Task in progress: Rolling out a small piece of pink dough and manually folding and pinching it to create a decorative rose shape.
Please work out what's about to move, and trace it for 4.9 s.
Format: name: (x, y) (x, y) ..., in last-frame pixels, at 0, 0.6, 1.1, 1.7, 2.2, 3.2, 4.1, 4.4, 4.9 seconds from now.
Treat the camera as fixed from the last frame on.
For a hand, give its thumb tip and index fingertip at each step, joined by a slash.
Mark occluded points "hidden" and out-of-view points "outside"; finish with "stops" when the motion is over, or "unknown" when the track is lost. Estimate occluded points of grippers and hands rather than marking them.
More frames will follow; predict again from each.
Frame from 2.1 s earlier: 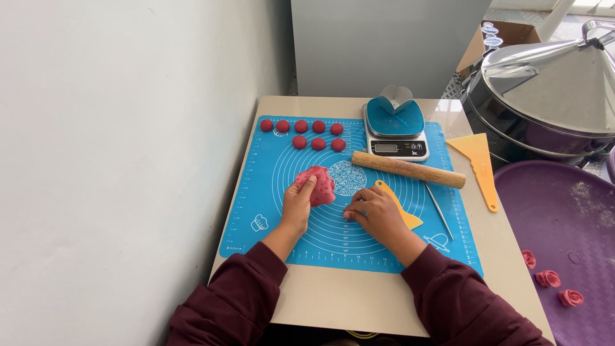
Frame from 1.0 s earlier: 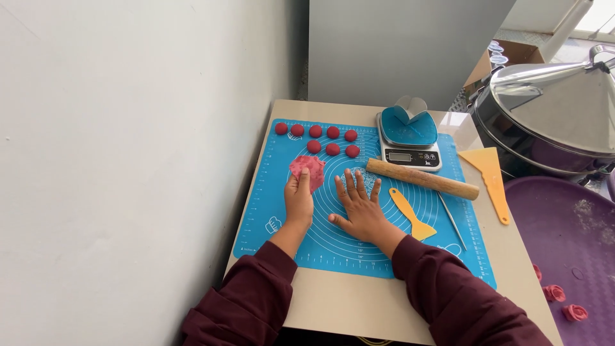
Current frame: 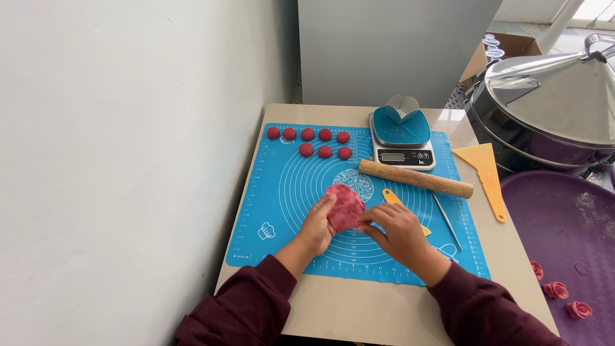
pink dough piece: (345, 208) (353, 220) (349, 213) (359, 217) (360, 218) (362, 218) (362, 222) (361, 225) (362, 227)
left hand: (333, 195)/(342, 191) (359, 221)/(360, 207) (352, 211)/(355, 198) (358, 210)/(371, 210) (369, 223)/(372, 221) (359, 216)/(364, 203) (360, 214)/(366, 216) (361, 216)/(368, 221) (362, 218)/(371, 225)
right hand: (359, 227)/(359, 223) (358, 222)/(360, 218) (348, 239)/(352, 221) (363, 221)/(363, 220) (367, 216)/(364, 213) (359, 218)/(362, 212) (362, 212)/(355, 209) (363, 212)/(361, 215) (363, 214)/(355, 215)

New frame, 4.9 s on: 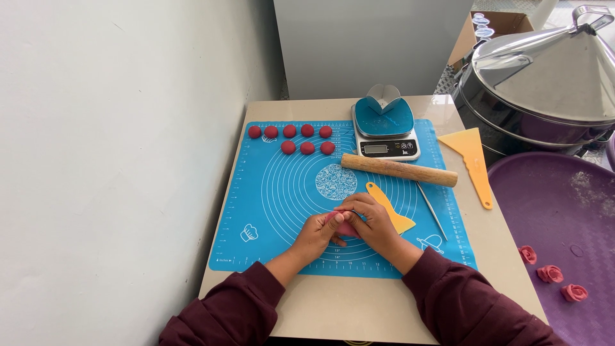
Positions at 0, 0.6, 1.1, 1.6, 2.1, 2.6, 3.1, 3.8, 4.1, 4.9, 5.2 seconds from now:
pink dough piece: (343, 223) (341, 213) (339, 213) (339, 214) (340, 212) (332, 212) (330, 212) (333, 210) (334, 212) (342, 231) (346, 221)
left hand: (343, 213)/(354, 220) (331, 206)/(345, 202) (339, 212)/(344, 203) (339, 213)/(345, 200) (335, 207)/(342, 203) (343, 212)/(343, 208) (340, 212)/(341, 206) (334, 204)/(340, 203) (340, 208)/(345, 205) (349, 223)/(357, 227) (350, 223)/(358, 216)
right hand: (343, 210)/(336, 210) (348, 203)/(341, 197) (346, 206)/(343, 207) (347, 203)/(342, 207) (351, 199)/(343, 192) (344, 204)/(341, 201) (341, 209)/(339, 201) (343, 206)/(342, 191) (344, 203)/(342, 201) (343, 213)/(341, 217) (355, 199)/(349, 208)

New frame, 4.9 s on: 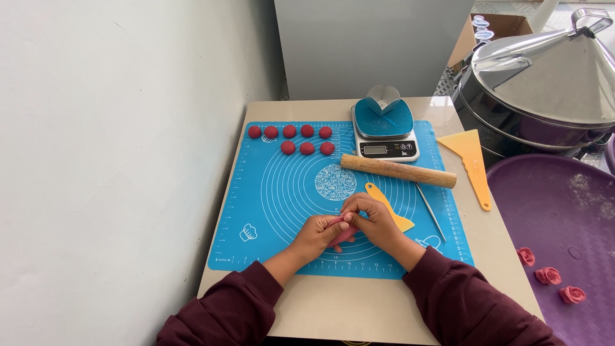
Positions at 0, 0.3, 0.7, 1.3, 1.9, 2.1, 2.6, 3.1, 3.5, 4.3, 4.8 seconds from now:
left hand: (348, 222)/(356, 226) (349, 222)/(358, 215) (347, 224)/(357, 209) (348, 234)/(339, 193) (349, 220)/(350, 214) (353, 231)/(353, 219) (350, 229)/(353, 221) (352, 233)/(352, 225) stops
right hand: (342, 212)/(340, 217) (354, 198)/(349, 207) (337, 217)/(340, 216) (341, 211)/(341, 212) (345, 200)/(339, 200) (343, 204)/(341, 211) (351, 198)/(340, 205) (345, 202)/(339, 212) (346, 202)/(341, 216) (344, 211)/(343, 217) (344, 208)/(345, 202)

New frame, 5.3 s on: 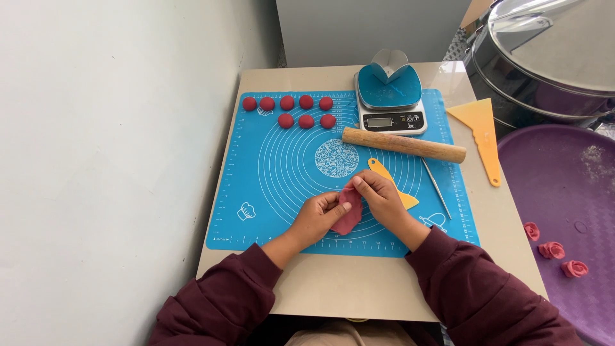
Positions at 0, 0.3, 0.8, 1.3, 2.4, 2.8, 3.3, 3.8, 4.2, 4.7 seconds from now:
left hand: (351, 202)/(355, 203) (348, 203)/(353, 196) (340, 198)/(348, 207) (338, 195)/(350, 204) (347, 198)/(355, 199) (342, 195)/(349, 197) (350, 199)/(357, 201) (346, 197)/(354, 200) (345, 198)/(353, 198) (346, 199)/(351, 188)
right hand: (355, 176)/(345, 188) (346, 182)/(341, 189) (342, 184)/(340, 193) (349, 181)/(338, 185) (347, 183)/(339, 187) (346, 185)/(338, 186) (344, 189)/(341, 194) (345, 187)/(340, 185) (355, 179)/(344, 186) (349, 182)/(342, 187)

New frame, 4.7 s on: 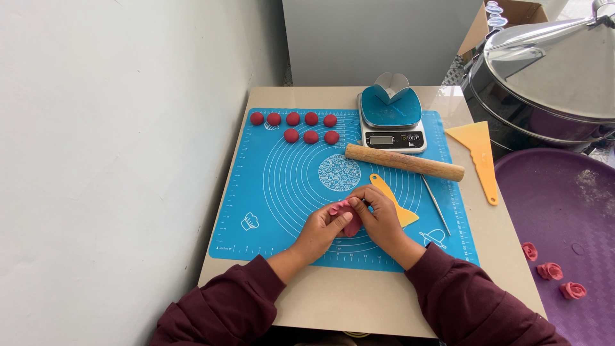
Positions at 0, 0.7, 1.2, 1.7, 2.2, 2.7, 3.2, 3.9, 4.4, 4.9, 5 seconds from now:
left hand: (348, 213)/(353, 203) (347, 210)/(354, 208) (346, 211)/(351, 205) (342, 205)/(349, 202) (340, 210)/(345, 191) (333, 199)/(349, 203) (339, 202)/(347, 191) (342, 208)/(336, 187) (340, 206)/(352, 202) (349, 217)/(343, 194) (346, 213)/(346, 196)

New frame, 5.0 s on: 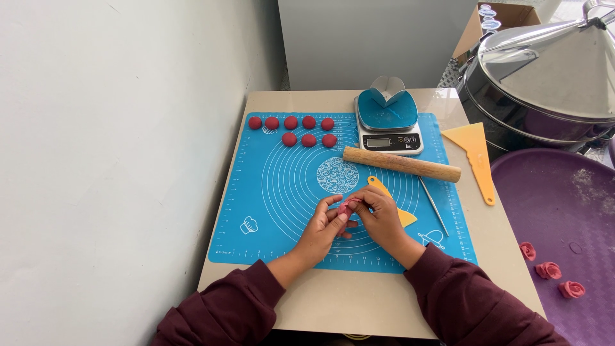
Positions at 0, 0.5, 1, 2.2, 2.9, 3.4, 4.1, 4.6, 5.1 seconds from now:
left hand: (344, 215)/(343, 198) (332, 209)/(340, 195) (347, 217)/(348, 191) (331, 202)/(337, 181) (338, 218)/(342, 191) (345, 214)/(353, 203) (339, 218)/(358, 217) (348, 217)/(353, 217) (342, 221)/(351, 224)
right hand: (351, 200)/(346, 200) (329, 231)/(330, 200) (347, 206)/(341, 205) (339, 220)/(333, 197) (345, 214)/(339, 211) (354, 218)/(336, 199) (345, 215)/(336, 208) (347, 237)/(331, 202) (338, 228)/(333, 205)

